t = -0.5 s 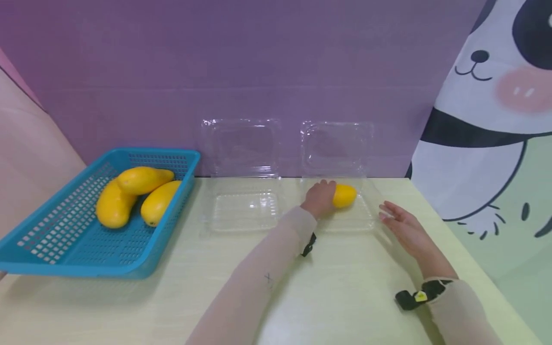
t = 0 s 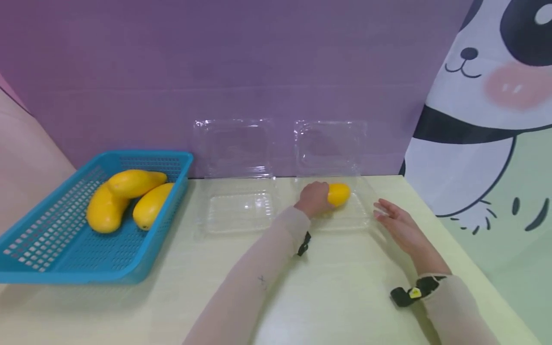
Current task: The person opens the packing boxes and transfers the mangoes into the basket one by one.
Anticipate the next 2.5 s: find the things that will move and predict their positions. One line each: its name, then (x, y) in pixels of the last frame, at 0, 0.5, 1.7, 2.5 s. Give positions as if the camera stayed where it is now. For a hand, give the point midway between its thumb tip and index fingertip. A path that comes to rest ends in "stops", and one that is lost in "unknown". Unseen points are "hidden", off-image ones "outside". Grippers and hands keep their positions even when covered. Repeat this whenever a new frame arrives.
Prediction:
yellow mango: (334, 195) (332, 196) (323, 176) hidden
left hand: (332, 202) (332, 202) (322, 186) unknown

